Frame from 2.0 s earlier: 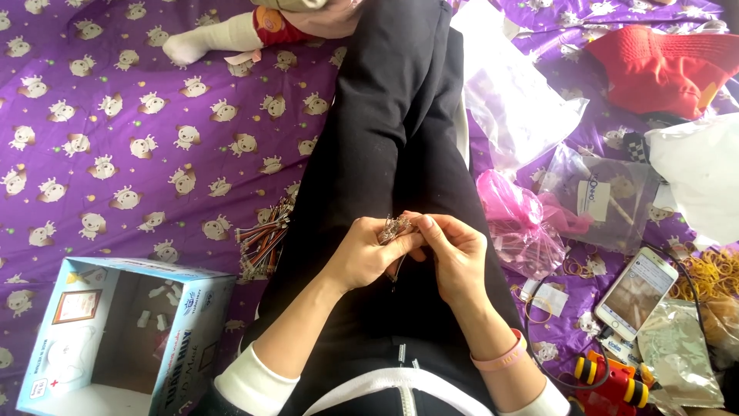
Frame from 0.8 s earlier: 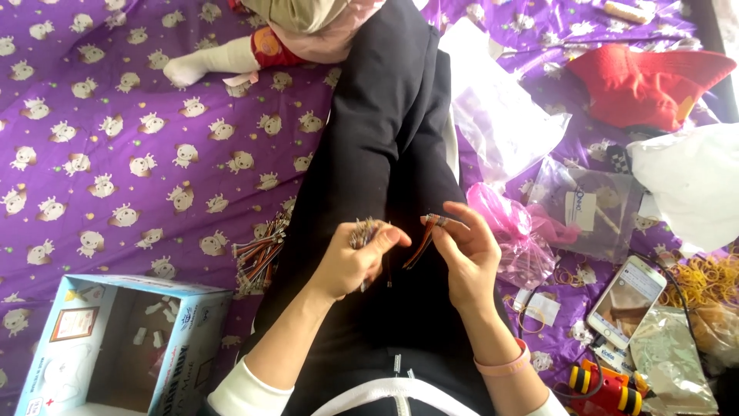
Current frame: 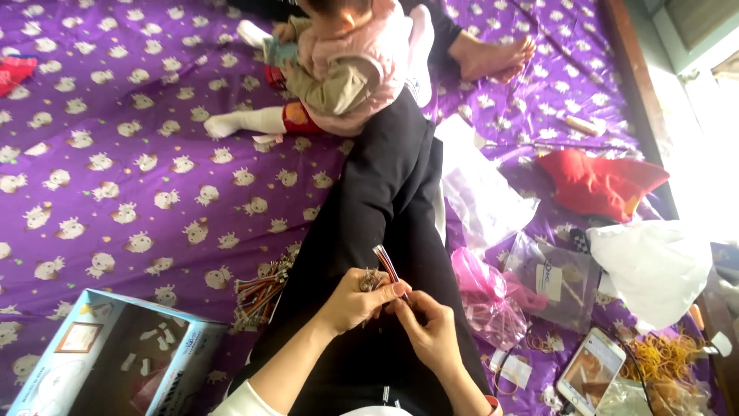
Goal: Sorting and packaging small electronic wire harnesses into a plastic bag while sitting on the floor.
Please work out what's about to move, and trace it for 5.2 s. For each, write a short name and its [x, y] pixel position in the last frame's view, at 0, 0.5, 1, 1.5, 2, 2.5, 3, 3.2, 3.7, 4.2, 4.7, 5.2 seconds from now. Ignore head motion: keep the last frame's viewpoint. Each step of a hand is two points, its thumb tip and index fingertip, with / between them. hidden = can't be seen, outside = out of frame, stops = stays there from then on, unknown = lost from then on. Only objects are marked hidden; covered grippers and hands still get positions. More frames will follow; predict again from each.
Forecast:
bundle of wire harnesses: [369, 284] [361, 281] [384, 304] [384, 300] [385, 301] [362, 282] [378, 290] [368, 284] [379, 291] [369, 286] stops
single wire harness with white connectors: [390, 272] [390, 287] hidden hidden hidden hidden hidden hidden hidden hidden hidden hidden
single wire harness with white connectors: hidden hidden hidden hidden hidden hidden hidden [406, 288] [413, 299] [408, 289] [399, 279] [398, 275]
left hand: [403, 289]/[406, 297] [384, 265]/[396, 269] [411, 302]/[413, 312] [411, 300]/[413, 307] [411, 298]/[410, 309] [377, 258]/[389, 263] [408, 289]/[410, 289] [395, 280]/[400, 278] [406, 297]/[406, 295] [400, 292]/[401, 287] [390, 283]/[393, 276] [397, 284]/[394, 291]
right hand: [397, 304]/[393, 305] [398, 306]/[392, 290] [423, 281]/[394, 281] [423, 278]/[395, 282] [414, 281]/[401, 289] [400, 286]/[401, 282] [398, 303]/[397, 282] [409, 299]/[407, 300] [424, 288]/[419, 309] [412, 291]/[406, 301] [410, 295]/[399, 303] [401, 304]/[381, 307]

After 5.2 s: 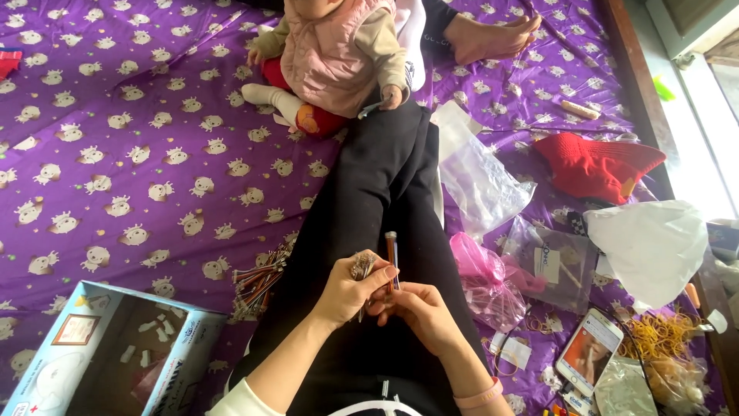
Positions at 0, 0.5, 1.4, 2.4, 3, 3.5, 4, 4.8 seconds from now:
bundle of wire harnesses: [361, 275] [369, 278] [360, 275] [382, 292] [381, 293] [381, 292] [332, 273] [282, 266]
left hand: [392, 271]/[390, 279] [400, 284]/[402, 283] [390, 269]/[397, 268] [410, 291]/[404, 309] [408, 292]/[408, 305] [409, 298]/[401, 312] [352, 243]/[362, 242] [287, 287]/[265, 268]
right hand: [397, 292]/[377, 295] [396, 294]/[384, 301] [389, 300]/[377, 308] [415, 273]/[396, 277] [418, 273]/[398, 278] [399, 279]/[398, 287] [413, 274]/[394, 276] [418, 277]/[402, 281]

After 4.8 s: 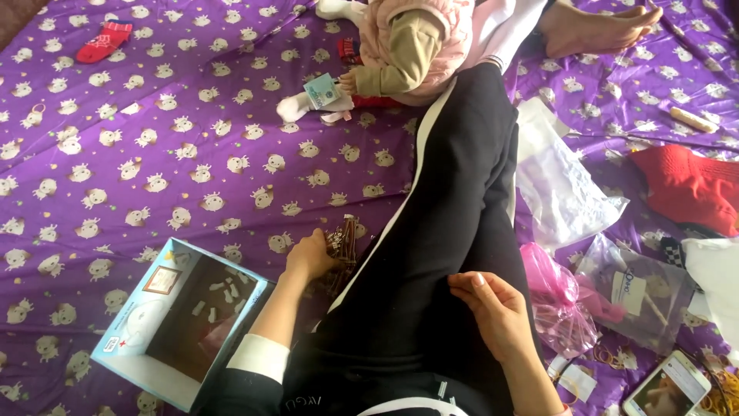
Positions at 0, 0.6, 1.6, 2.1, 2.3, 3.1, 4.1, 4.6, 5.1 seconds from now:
bundle of wire harnesses: [337, 245] [346, 242] [328, 227] [458, 291] [464, 303] [455, 313] [470, 303] [472, 306] [478, 307]
loose bunch of multicolored wire harnesses: [338, 263] [335, 256] [186, 216] hidden hidden hidden hidden hidden hidden
left hand: [340, 266]/[321, 245] [367, 256]/[328, 241] [338, 219]/[342, 197] [485, 314]/[463, 270] [479, 305]/[473, 266] [502, 268]/[500, 265] [457, 268]/[456, 271] [459, 275]/[457, 278] [454, 315]/[481, 318]
right hand: [481, 278]/[461, 279] [492, 278]/[475, 280] [492, 279]/[472, 279] [437, 335]/[445, 262] [437, 336]/[437, 285] [435, 304]/[441, 285] [463, 285]/[456, 254] [456, 310]/[456, 259] [496, 277]/[463, 256]

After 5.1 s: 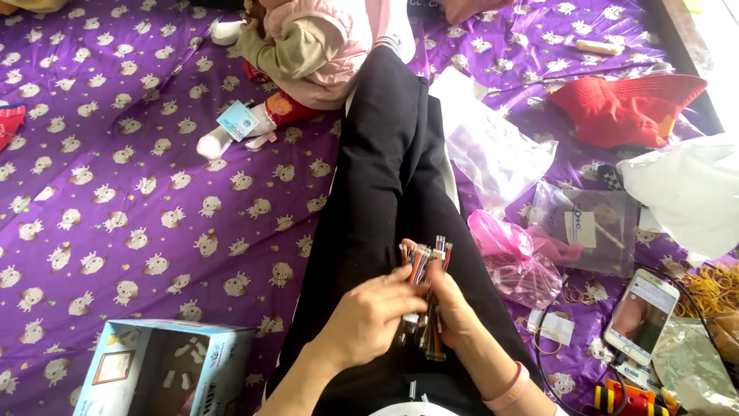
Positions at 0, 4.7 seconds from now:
bundle of wire harnesses: [424, 295] [406, 278]
left hand: [398, 312]/[423, 307] [425, 302]/[426, 289]
right hand: [436, 260]/[406, 246] [387, 312]/[402, 259]

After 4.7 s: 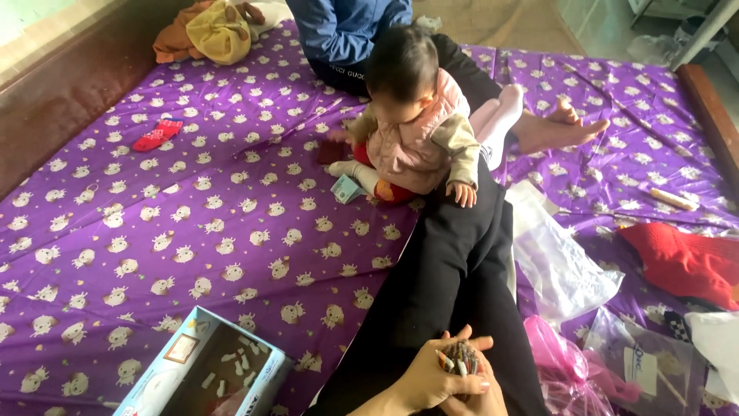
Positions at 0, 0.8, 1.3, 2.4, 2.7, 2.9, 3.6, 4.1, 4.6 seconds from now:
bundle of wire harnesses: [461, 359] [484, 380] [452, 356] [485, 387] [469, 373] [456, 365] [412, 362] [375, 347] [347, 338]
pink plastic bag: [566, 370] [566, 370] [566, 370] [506, 342] [503, 350] [505, 367] [507, 372] [469, 340] [449, 327]
left hand: [482, 386]/[483, 375] [505, 398]/[500, 352] [468, 350]/[460, 316] [484, 403]/[505, 351] [468, 391]/[470, 359] [460, 381]/[457, 357] [432, 368]/[424, 358] [394, 341]/[395, 334] [364, 320]/[372, 298]
right hand: [431, 391]/[456, 341] [504, 353]/[460, 341] [482, 347]/[446, 339] [514, 384]/[510, 363] [493, 378]/[502, 370] [522, 375]/[524, 365] [557, 355]/[554, 348] [520, 364]/[545, 290] [498, 382]/[490, 362]

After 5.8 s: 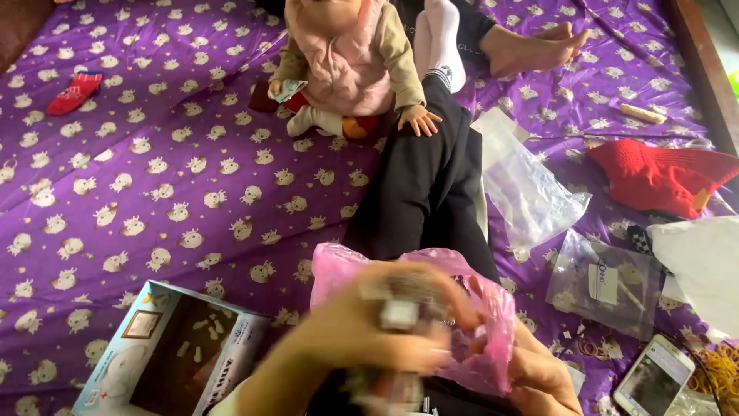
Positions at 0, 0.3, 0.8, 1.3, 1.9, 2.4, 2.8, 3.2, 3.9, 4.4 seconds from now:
bundle of wire harnesses: [398, 329] [399, 288] [367, 297] hidden hidden hidden hidden hidden hidden hidden
pink plastic bag: [445, 314] [411, 307] [419, 317] [413, 316] [415, 311] [417, 309] [414, 308] [409, 309] [414, 310] [417, 309]
left hand: [427, 362]/[448, 329] [413, 293]/[415, 245] [374, 294]/[372, 267] [389, 304]/[368, 264] [388, 298]/[367, 289] [389, 309]/[381, 316] [387, 316]/[382, 325] [394, 324]/[382, 323] [365, 287]/[357, 298] [405, 302]/[402, 303]
right hand: [507, 388]/[485, 393] [506, 401]/[497, 402] [525, 378]/[510, 326] [401, 347]/[404, 324] [444, 335]/[444, 307] [461, 316]/[457, 301] [441, 344]/[450, 300] [458, 331]/[452, 295] [470, 331]/[453, 329] [474, 326]/[451, 306]

